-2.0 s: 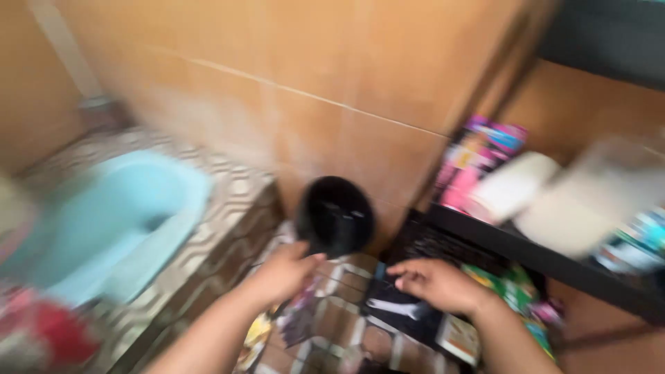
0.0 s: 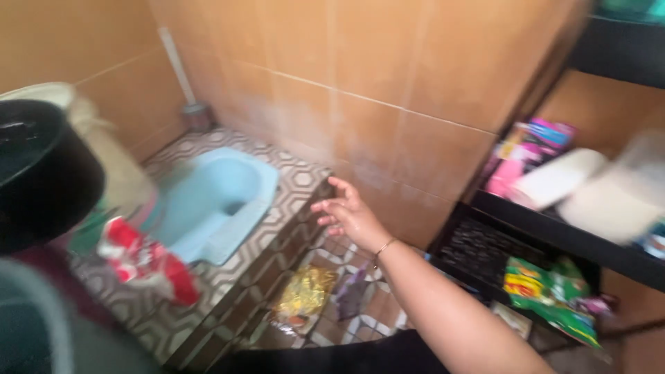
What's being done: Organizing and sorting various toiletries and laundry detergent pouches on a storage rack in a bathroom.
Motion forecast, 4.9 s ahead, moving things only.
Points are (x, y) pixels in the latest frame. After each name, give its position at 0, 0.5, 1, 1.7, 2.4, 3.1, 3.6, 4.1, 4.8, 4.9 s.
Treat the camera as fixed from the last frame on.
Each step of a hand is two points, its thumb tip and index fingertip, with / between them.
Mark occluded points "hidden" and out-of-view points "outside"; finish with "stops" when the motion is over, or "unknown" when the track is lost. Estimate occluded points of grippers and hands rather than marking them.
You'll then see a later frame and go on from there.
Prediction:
black water dipper: hidden (357, 184) (430, 193) (394, 230) (390, 209) (395, 210) (392, 209) (397, 209) stops
white bottle with gold cap: (558, 179) (558, 179) (558, 179) (558, 179) (592, 171) (536, 174) (529, 197) (532, 179) (571, 179) (573, 179)
right hand: (326, 205)/(331, 183) (492, 235)/(485, 232) (467, 242)/(461, 243) (466, 252)/(470, 236) (536, 179)/(558, 134) (536, 194)/(585, 147) (545, 218)/(547, 190) (531, 209)/(538, 189) (554, 194)/(572, 166) (556, 195)/(580, 166)

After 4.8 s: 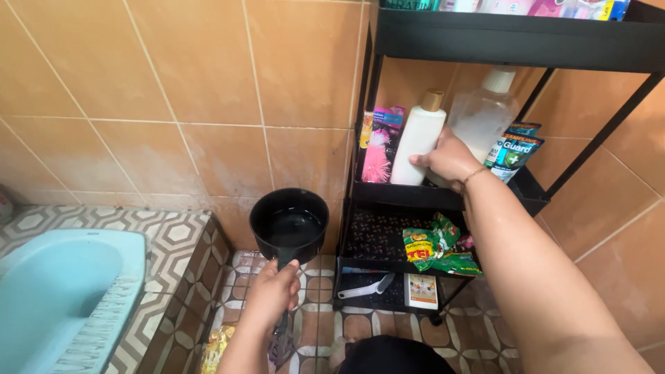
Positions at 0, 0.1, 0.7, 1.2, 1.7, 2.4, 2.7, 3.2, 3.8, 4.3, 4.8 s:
black water dipper: (289, 224) (291, 224) (291, 221) (302, 227) (294, 233) (293, 240) (293, 239) (295, 245) (209, 232) (109, 319) (79, 336)
large clear bottle of cream liquid: (481, 119) (481, 119) (467, 138) (462, 144) stops
green and yellow Telepon pouch: (422, 246) (422, 246) (422, 246) (422, 246) (422, 246) (424, 223) (377, 236) stops
green and yellow Telepon pouch: (456, 264) (456, 264) (456, 264) (456, 264) (456, 264) (456, 264) (456, 264) (421, 228) (389, 260) (234, 282) (230, 296)
left hand: (297, 262)/(297, 268) (299, 262)/(297, 269) (299, 260)/(299, 266) (305, 266)/(304, 273) (300, 270)/(298, 278) (298, 276)/(298, 279) (299, 274)/(300, 277) (300, 277)/(300, 283) (208, 273)/(212, 287) (128, 344)/(133, 357) (132, 335)/(73, 349)
right hand: (411, 159)/(416, 131) (413, 160)/(421, 129) (483, 81)/(519, 59) (483, 134)/(516, 118) (437, 261)/(438, 259) (434, 232)/(432, 230) (363, 258)/(360, 261) (433, 236)/(436, 224) (419, 248)/(414, 242) (276, 249)/(266, 244) (260, 265)/(245, 264)

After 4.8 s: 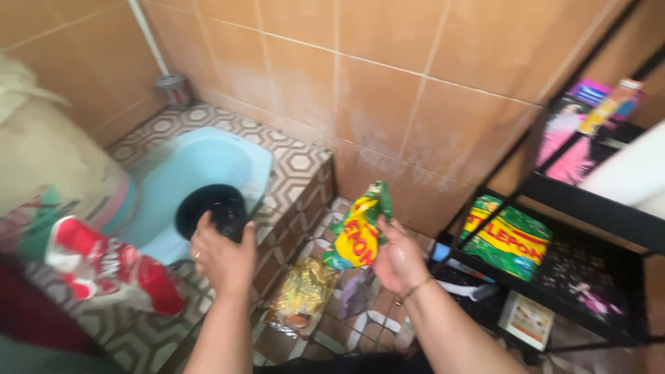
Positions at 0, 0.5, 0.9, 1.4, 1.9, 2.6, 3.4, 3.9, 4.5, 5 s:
green and yellow Telepon pouch: (359, 231) (389, 229) (408, 227) (393, 248) (362, 224) (566, 261) (495, 234) stops
small black and pink Sunsilk sachet: (596, 301) (596, 301) (596, 301) (596, 301) (596, 301) hidden hidden (511, 261) outside hidden
left hand: (255, 229)/(214, 221) (359, 235)/(359, 233) (336, 217)/(339, 234) (351, 241)/(355, 238) (318, 211)/(329, 218) (413, 236)/(414, 238) (413, 249)/(408, 242) (441, 254)/(430, 230) outside unknown
right hand: (383, 214)/(366, 208) (386, 213)/(375, 214) (427, 202)/(420, 206) (399, 211)/(401, 220) (368, 235)/(369, 216) (583, 253)/(574, 257) (563, 274)/(579, 261) (518, 262)/(513, 260) outside unknown

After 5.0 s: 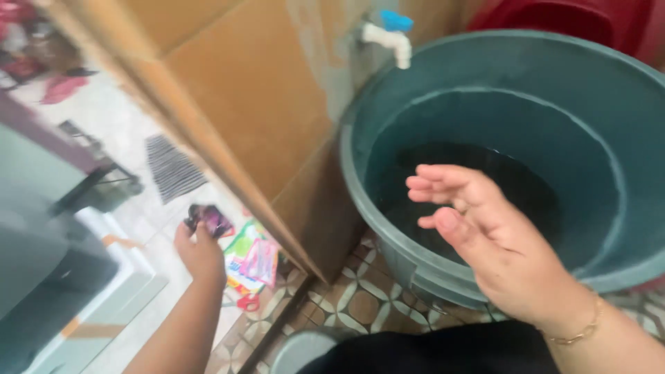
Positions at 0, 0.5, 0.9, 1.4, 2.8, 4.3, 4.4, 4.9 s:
left hand: (201, 222)/(192, 222) outside outside outside outside outside outside outside
right hand: (448, 219)/(426, 177) outside outside outside outside outside outside outside

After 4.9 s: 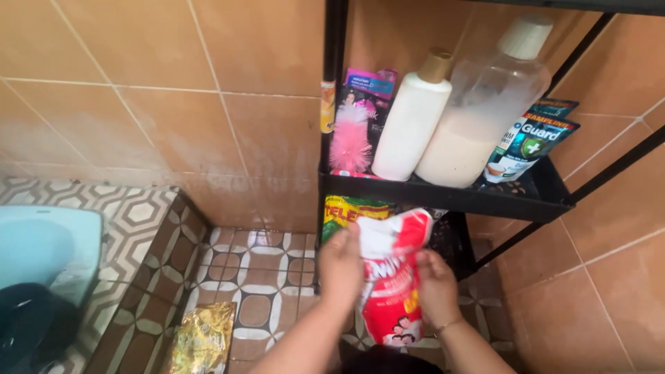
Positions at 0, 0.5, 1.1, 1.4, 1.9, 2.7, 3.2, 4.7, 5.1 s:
red and white Nuvo refill pouch: (393, 275) (401, 281) (440, 257) (433, 236) (441, 234) stops
blue bottle with orange cap: (304, 252) (304, 252) (304, 252) (304, 252) (304, 252) (304, 252) (304, 252) (321, 273) (303, 260)
left hand: (354, 225)/(369, 233) (374, 228)/(381, 247) (413, 216)/(413, 224) (426, 254)/(415, 225) (422, 213)/(414, 199) (310, 277)/(314, 272) (268, 258)/(269, 259) (275, 302)/(274, 294) (277, 306)/(273, 298)
right hand: (420, 252)/(408, 252) (465, 259)/(431, 252) (489, 216)/(475, 208) (514, 191)/(495, 174) (498, 199)/(494, 187) (401, 281)/(402, 269) (351, 298)/(346, 277) (354, 258)/(341, 261) (335, 266)/(335, 259)

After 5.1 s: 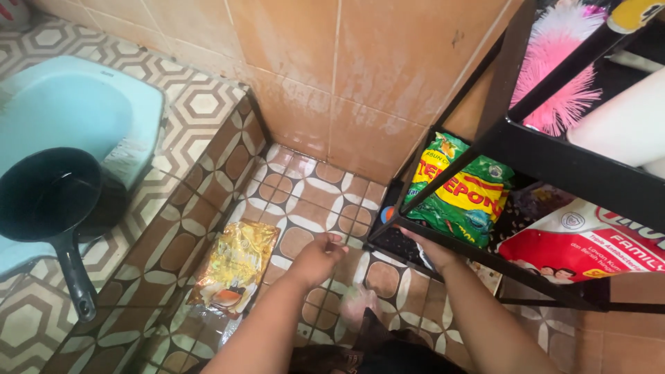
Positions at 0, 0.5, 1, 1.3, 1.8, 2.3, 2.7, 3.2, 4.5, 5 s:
blue bottle with orange cap: (390, 215) (402, 241) (403, 240) (407, 235) (406, 238) (387, 217) (395, 220) (423, 242) (416, 278) (335, 229)
left hand: (345, 251)/(339, 241) (348, 252)/(340, 242) (345, 252)/(342, 242) (346, 250)/(341, 241) (343, 249)/(339, 239) (342, 251)/(339, 240) (342, 253)/(338, 242) (343, 252)/(337, 241) (394, 287)/(382, 260) (353, 235)/(334, 216)
right hand: (410, 230)/(408, 222) (398, 244)/(405, 233) (390, 252)/(397, 236) (391, 239)/(400, 233) (395, 250)/(397, 241) (399, 250)/(406, 234) (390, 250)/(398, 232) (409, 252)/(426, 231) (411, 309)/(412, 276) (429, 243)/(430, 223)

